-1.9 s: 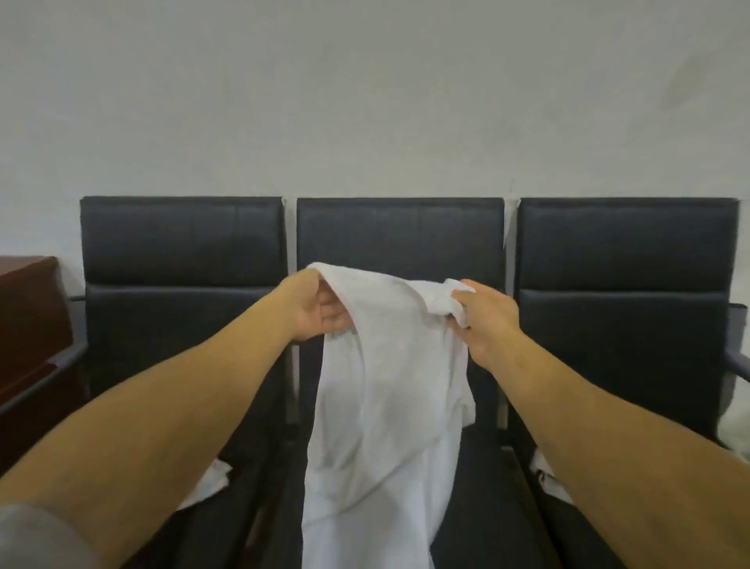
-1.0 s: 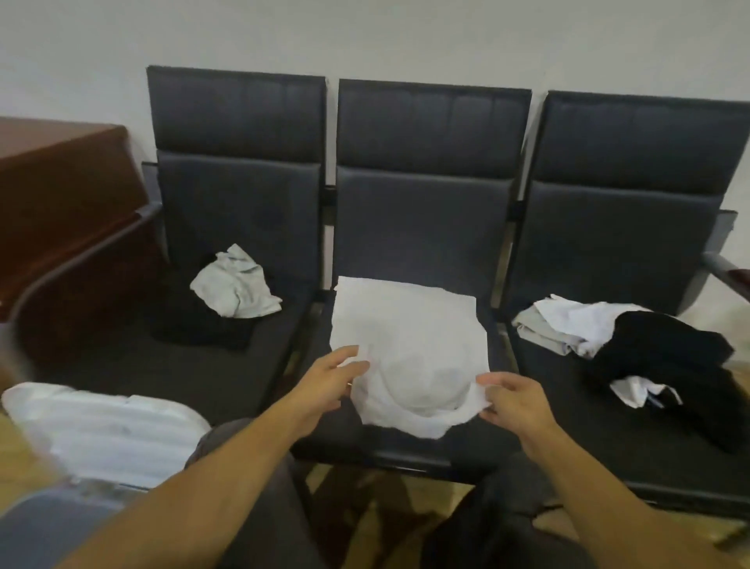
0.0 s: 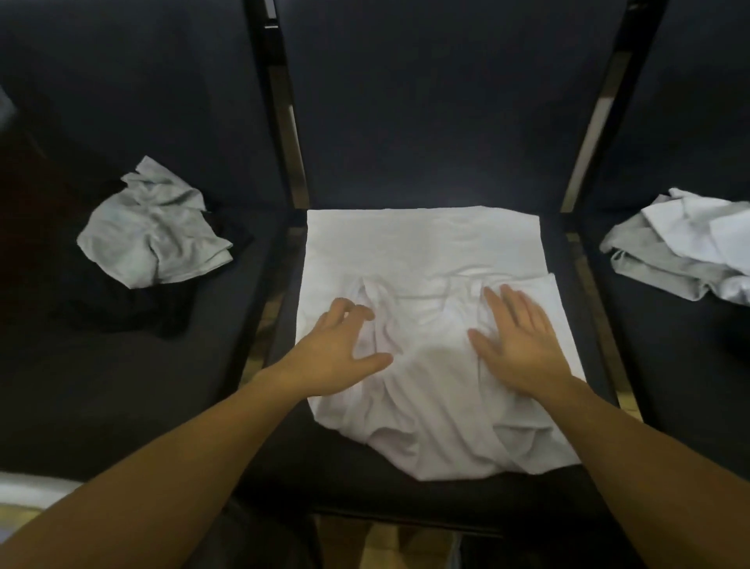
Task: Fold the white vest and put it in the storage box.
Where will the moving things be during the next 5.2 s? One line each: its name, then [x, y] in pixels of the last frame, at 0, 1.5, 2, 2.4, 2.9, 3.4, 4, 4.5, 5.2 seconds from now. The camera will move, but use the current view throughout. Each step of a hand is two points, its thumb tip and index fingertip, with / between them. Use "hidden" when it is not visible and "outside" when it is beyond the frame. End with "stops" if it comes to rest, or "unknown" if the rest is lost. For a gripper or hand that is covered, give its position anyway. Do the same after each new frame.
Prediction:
white vest: [431, 340] [449, 342] [459, 329] [434, 336] [423, 372] [423, 360] [429, 354] [429, 340] [439, 300]
left hand: [392, 353]/[375, 319] [359, 402]/[366, 403] [360, 381]/[359, 334] [343, 420]/[357, 405] [373, 409]/[345, 418] [271, 372]/[287, 375] [302, 291]/[305, 298] [321, 284]/[310, 273] [329, 247]/[325, 244]
right hand: [474, 329]/[488, 291] [351, 480]/[365, 395] [445, 392]/[448, 411] [504, 365]/[489, 377] [461, 409]/[466, 410] [563, 326]/[566, 325] [565, 301]/[566, 306] [546, 301]/[568, 278] [543, 262]/[545, 251]

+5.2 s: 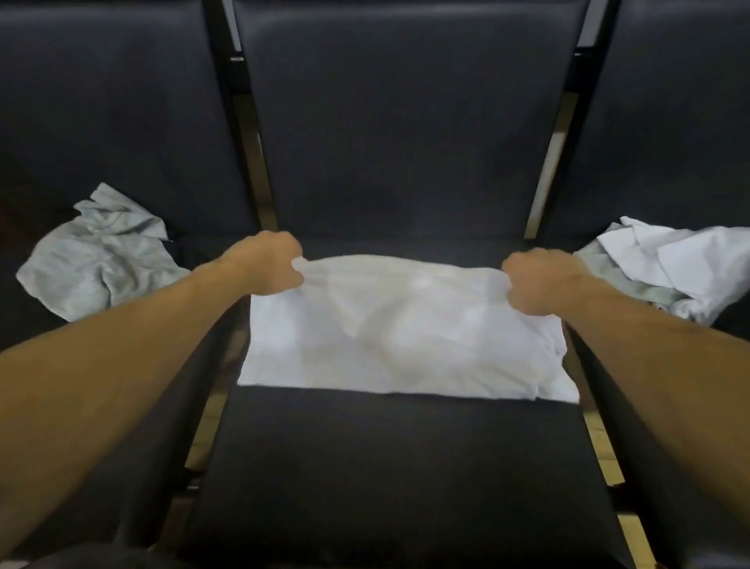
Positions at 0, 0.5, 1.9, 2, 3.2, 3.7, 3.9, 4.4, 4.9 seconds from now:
white vest: [410, 328] [404, 333] [387, 364] [389, 364] [394, 363] [327, 364] [326, 365] [348, 438] [337, 427]
left hand: [297, 277]/[293, 274] [275, 373]/[286, 348] [223, 376]/[236, 381] [215, 408]/[228, 418] [375, 345]/[353, 320] [316, 344]/[316, 345] [332, 370]/[320, 346] [349, 367]/[347, 373] [296, 351]/[303, 355]
right hand: [510, 289]/[512, 278] [521, 373]/[512, 354] [523, 372]/[520, 372] [521, 401]/[521, 403] [495, 342]/[498, 340] [376, 414]/[352, 370] [372, 444]/[349, 383] [350, 418]/[360, 352] [344, 380]/[358, 367]

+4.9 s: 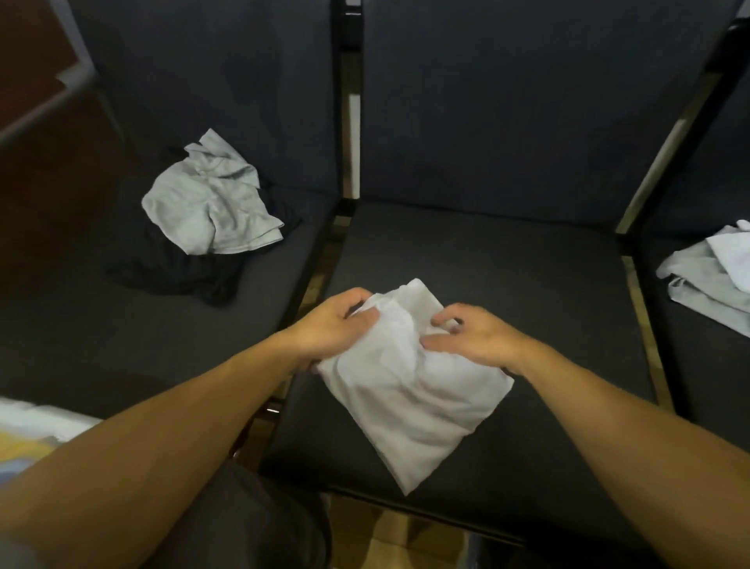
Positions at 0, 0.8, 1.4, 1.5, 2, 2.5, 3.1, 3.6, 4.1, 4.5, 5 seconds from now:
white vest: [408, 381] [401, 375] [407, 374] [408, 373] [413, 378] [62, 404] outside [104, 560] [135, 555] [123, 556] outside
left hand: [379, 306]/[383, 310] [344, 318]/[342, 300] [422, 424]/[405, 328] [410, 411]/[392, 321] [357, 323]/[326, 288] [23, 380]/[129, 367] outside outside outside [105, 564]/[74, 555] outside
right hand: [420, 339]/[429, 331] [428, 314]/[447, 325] [422, 339]/[421, 301] [430, 333]/[442, 294] [431, 337]/[462, 321] outside outside [112, 534]/[89, 501] [146, 550]/[124, 520] [118, 546]/[105, 498] outside

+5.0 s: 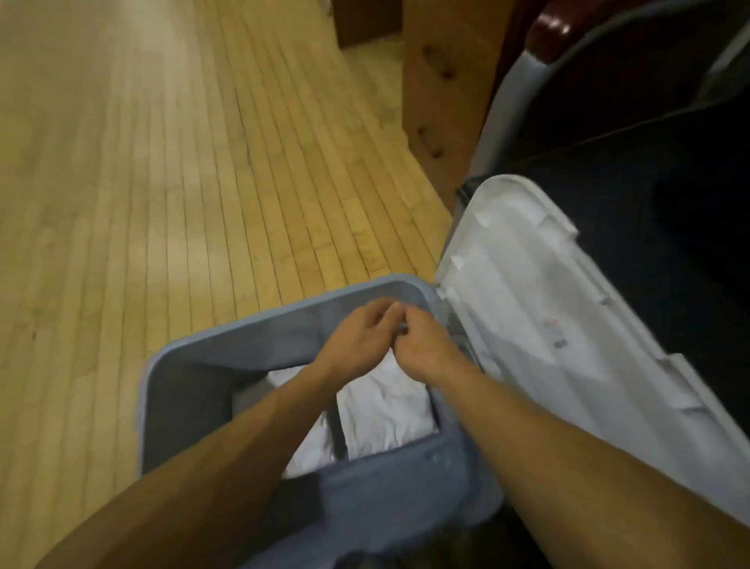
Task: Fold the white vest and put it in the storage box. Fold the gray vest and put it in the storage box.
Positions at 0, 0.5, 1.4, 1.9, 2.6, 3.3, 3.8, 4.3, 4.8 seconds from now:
left hand: [396, 302]/[409, 317] outside unknown
right hand: [391, 327]/[385, 315] outside outside unknown

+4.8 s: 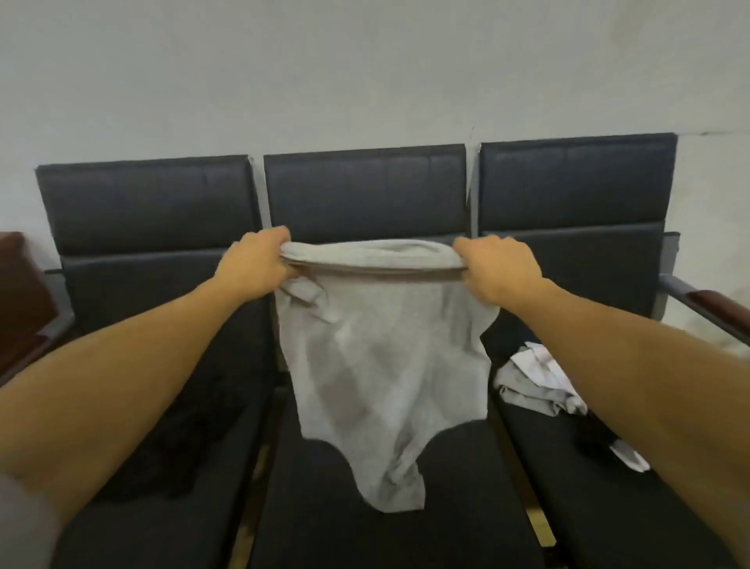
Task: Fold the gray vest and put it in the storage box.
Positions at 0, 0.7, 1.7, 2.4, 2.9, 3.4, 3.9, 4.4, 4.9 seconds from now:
gray vest: [384, 364] [404, 504] [395, 492] [396, 442] [411, 526] [394, 503] [384, 481] [383, 470] [382, 459]
left hand: [298, 270]/[282, 262] outside [364, 411]/[343, 400] [353, 338]/[343, 321] [359, 550]/[366, 479] [332, 486]/[324, 426] [325, 459]/[319, 408] [324, 472]/[321, 410] [321, 465]/[322, 406]
right hand: [471, 266]/[467, 262] outside/[479, 551] [410, 413]/[426, 399] [401, 334]/[410, 324] [445, 528]/[440, 492] [412, 461]/[410, 428] [431, 449]/[420, 457] [395, 391]/[382, 369] [408, 366]/[411, 379]

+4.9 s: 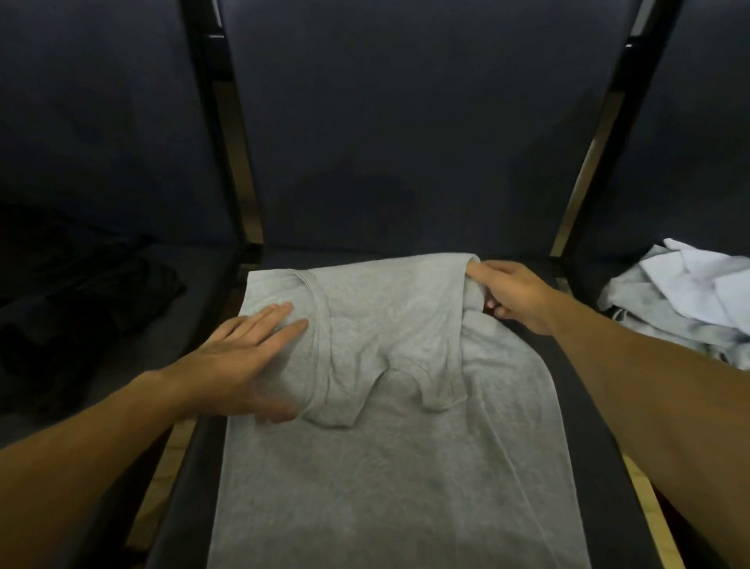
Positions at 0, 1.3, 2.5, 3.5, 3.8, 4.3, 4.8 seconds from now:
gray vest: [398, 411] [395, 456] [405, 483] [435, 453] [428, 443] [395, 480] [405, 443]
left hand: [295, 410]/[305, 314] [332, 405]/[324, 403] [271, 444]/[249, 446] [264, 521]/[303, 484] [278, 392]/[291, 401] [238, 492]/[234, 504] [252, 346]/[255, 356]
right hand: [461, 266]/[461, 287] [450, 362]/[471, 339] outside/[331, 545] outside/[499, 489] [536, 451]/[543, 468] [485, 480]/[486, 466] [584, 358]/[576, 380]

